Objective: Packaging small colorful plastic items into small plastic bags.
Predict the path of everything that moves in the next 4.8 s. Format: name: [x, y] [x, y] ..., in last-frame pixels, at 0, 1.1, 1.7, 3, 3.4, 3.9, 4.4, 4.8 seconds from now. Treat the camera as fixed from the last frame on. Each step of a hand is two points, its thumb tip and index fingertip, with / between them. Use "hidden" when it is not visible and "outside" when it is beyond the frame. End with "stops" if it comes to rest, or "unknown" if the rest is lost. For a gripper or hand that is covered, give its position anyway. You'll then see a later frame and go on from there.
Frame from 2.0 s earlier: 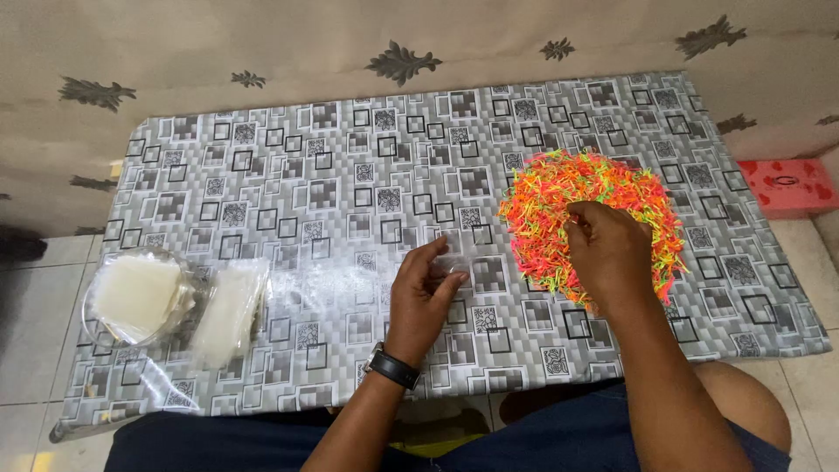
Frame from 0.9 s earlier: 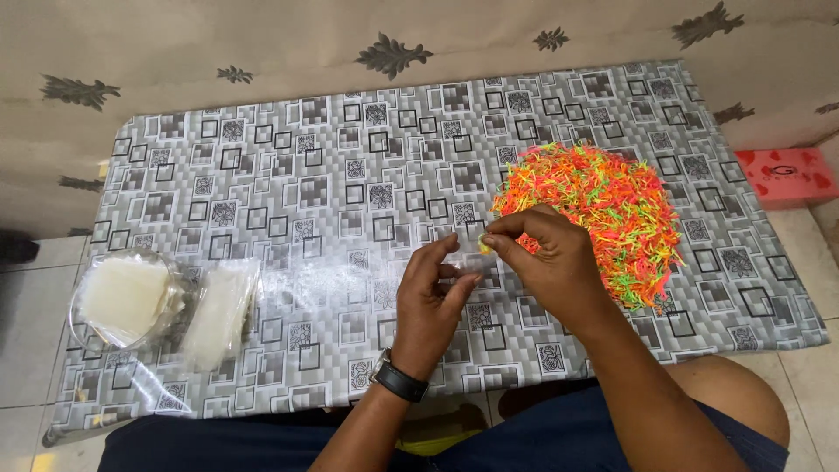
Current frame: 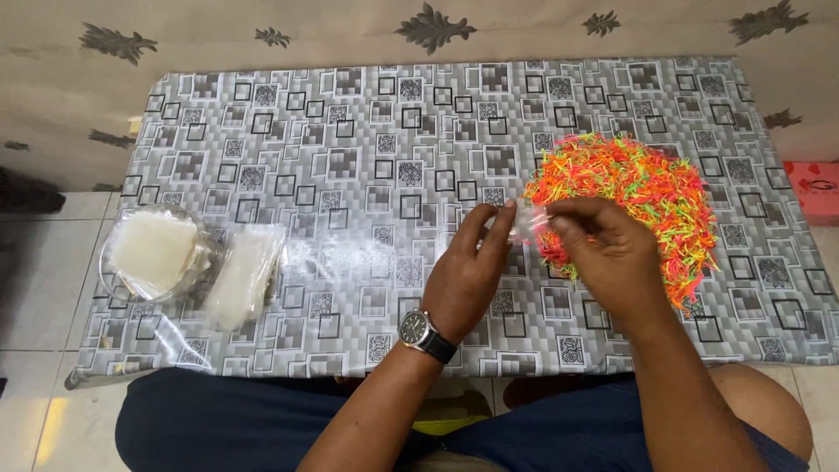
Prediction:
small clear plastic bag: [522, 224] [508, 233] [509, 240] [495, 263] [508, 263] [508, 261] [499, 255] [485, 255]
left hand: [504, 241]/[512, 199] [495, 252]/[491, 201] [490, 256]/[498, 207] [507, 278]/[482, 221] [521, 284]/[499, 227] [520, 285]/[499, 229] [508, 276]/[478, 223] [503, 276]/[467, 223]
right hand: [559, 227]/[555, 211] [531, 230]/[536, 215] [528, 238]/[537, 217] [598, 221]/[599, 204] [537, 249]/[534, 241] [536, 250]/[533, 245] [538, 238]/[531, 229] [510, 271]/[507, 258]

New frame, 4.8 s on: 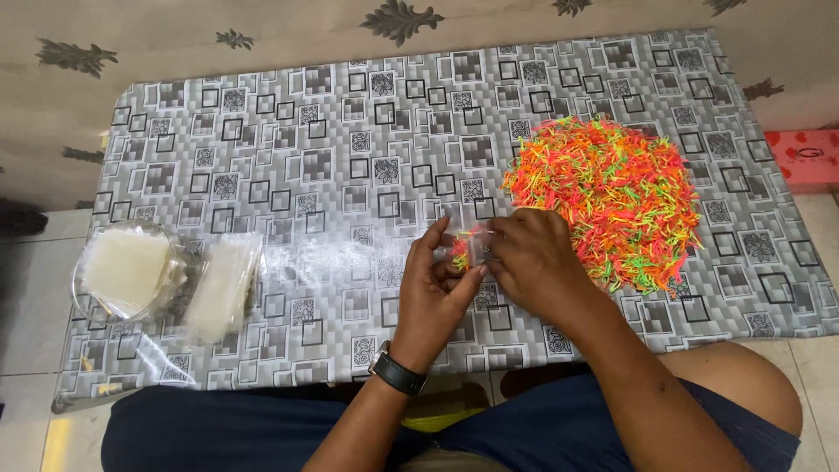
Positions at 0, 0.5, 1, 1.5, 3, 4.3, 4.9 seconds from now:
small clear plastic bag: [465, 249] [471, 256] [485, 247] [479, 248] [482, 234] [475, 240] [479, 248]
left hand: [483, 270]/[444, 218] [478, 273]/[459, 221] [470, 261]/[471, 214] [469, 260]/[463, 213] [462, 248]/[467, 206] [478, 252]/[455, 197] [497, 265]/[464, 205]
right hand: [492, 264]/[489, 251] [553, 216]/[552, 209] [526, 240]/[527, 218] [516, 239]/[522, 217] [489, 250]/[478, 209] [519, 222]/[513, 210] [514, 228]/[503, 218]

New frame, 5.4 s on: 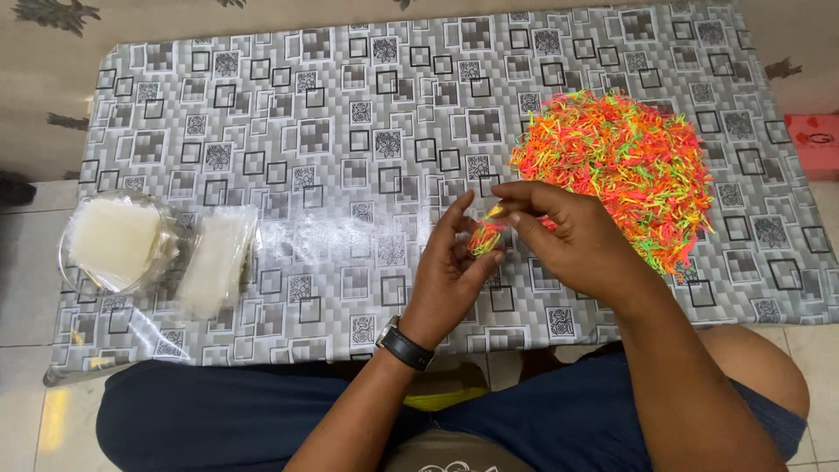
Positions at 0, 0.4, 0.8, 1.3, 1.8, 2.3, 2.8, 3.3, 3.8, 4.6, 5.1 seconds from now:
left hand: [498, 255]/[465, 193] [496, 258]/[484, 227] [483, 254]/[476, 233] [494, 259]/[488, 226] [491, 257]/[489, 235] [493, 261]/[489, 229] [491, 254]/[485, 221] [483, 250]/[474, 216] [475, 243]/[466, 208] [494, 263]/[486, 214] [493, 252]/[483, 210]
right hand: [520, 220]/[492, 195] [555, 223]/[561, 189] [567, 208]/[560, 200] [535, 214]/[529, 199] [522, 223]/[513, 211] [512, 227]/[502, 214] [524, 215]/[499, 202] [523, 225]/[516, 207] [543, 199]/[532, 190] [519, 213]/[499, 201] [508, 229]/[503, 190]

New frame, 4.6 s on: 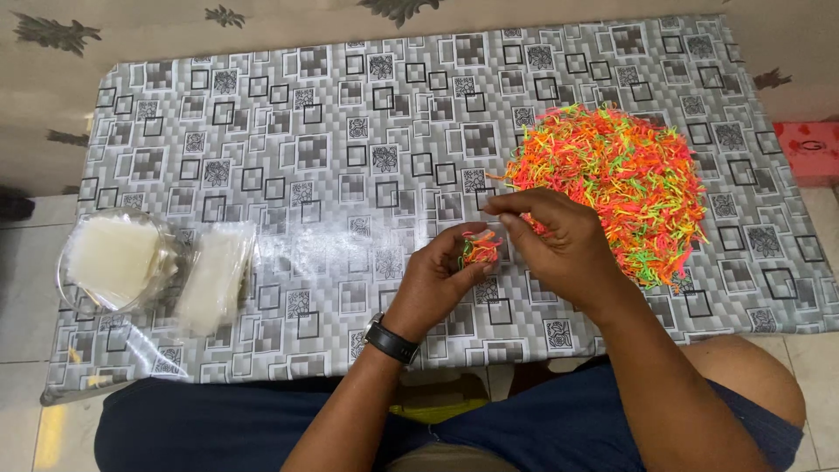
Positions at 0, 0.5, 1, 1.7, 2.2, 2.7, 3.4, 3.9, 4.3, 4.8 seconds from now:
small clear plastic bag: [480, 246] [473, 242] [360, 180] [276, 97] [262, 70] [257, 68] [250, 75] stops
left hand: [487, 270]/[479, 223] [486, 259]/[475, 219] [363, 181]/[364, 174] [267, 87]/[239, 60] [314, 105]/[288, 92] [313, 110]/[287, 84] unknown
right hand: [510, 221]/[490, 210] [499, 237]/[493, 200] [463, 243]/[460, 213] [461, 241]/[470, 203] [460, 239]/[469, 201] [465, 235]/[478, 200] [542, 209]/[544, 197] [563, 194]/[566, 183] [603, 200]/[604, 174] [555, 205]/[550, 183]

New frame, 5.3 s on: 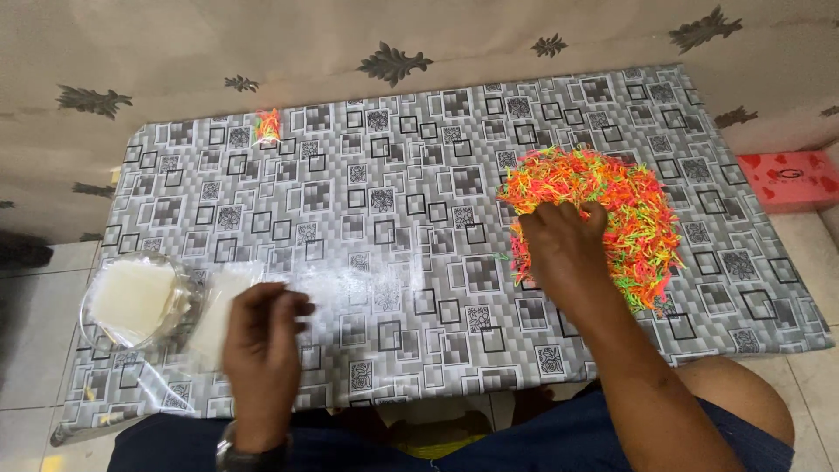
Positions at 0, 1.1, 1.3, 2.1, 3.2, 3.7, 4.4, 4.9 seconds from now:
small clear plastic bag: [296, 319] [460, 303] [464, 301] [459, 279] [467, 277] [489, 276] [491, 281] [479, 273]
left hand: [295, 303]/[288, 286] [454, 290]/[446, 264] [460, 289]/[445, 259] [457, 291]/[439, 251] [481, 294]/[455, 253] [502, 295]/[477, 251] [506, 298]/[481, 254] [488, 292]/[459, 252]
right hand: [539, 244]/[525, 226] [482, 294]/[481, 285] [479, 298]/[475, 284] [486, 284]/[476, 278] [578, 236]/[578, 229] [516, 261]/[512, 252] [518, 258]/[507, 246] [529, 251]/[527, 230]

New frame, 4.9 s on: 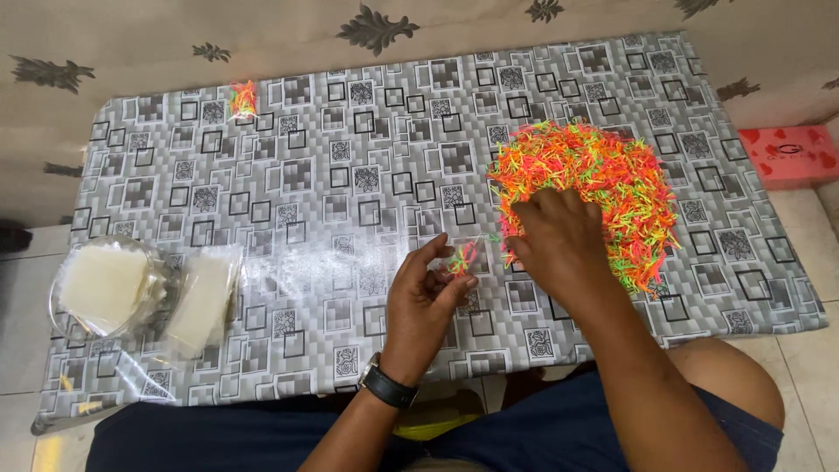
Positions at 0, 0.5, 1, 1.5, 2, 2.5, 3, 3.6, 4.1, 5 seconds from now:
small clear plastic bag: [465, 258] [474, 262] [476, 261] [470, 257] [454, 263] [464, 270] [464, 268] [475, 236] [484, 240] [477, 256]
left hand: [474, 279]/[445, 236] [488, 283]/[458, 237] [488, 283]/[458, 238] [478, 281]/[449, 237] [467, 282]/[438, 239] [489, 289]/[459, 242] [486, 291]/[458, 243] [489, 256]/[469, 206] [495, 259]/[467, 215] [490, 276]/[461, 230]
right hand: [519, 234]/[517, 211] [518, 232]/[516, 220] [503, 247]/[494, 241] [513, 259]/[508, 227] [542, 262]/[543, 225] [549, 232]/[537, 223] [554, 237]/[557, 224] [543, 214]/[536, 201] [522, 215]/[501, 207] [513, 235]/[507, 223]

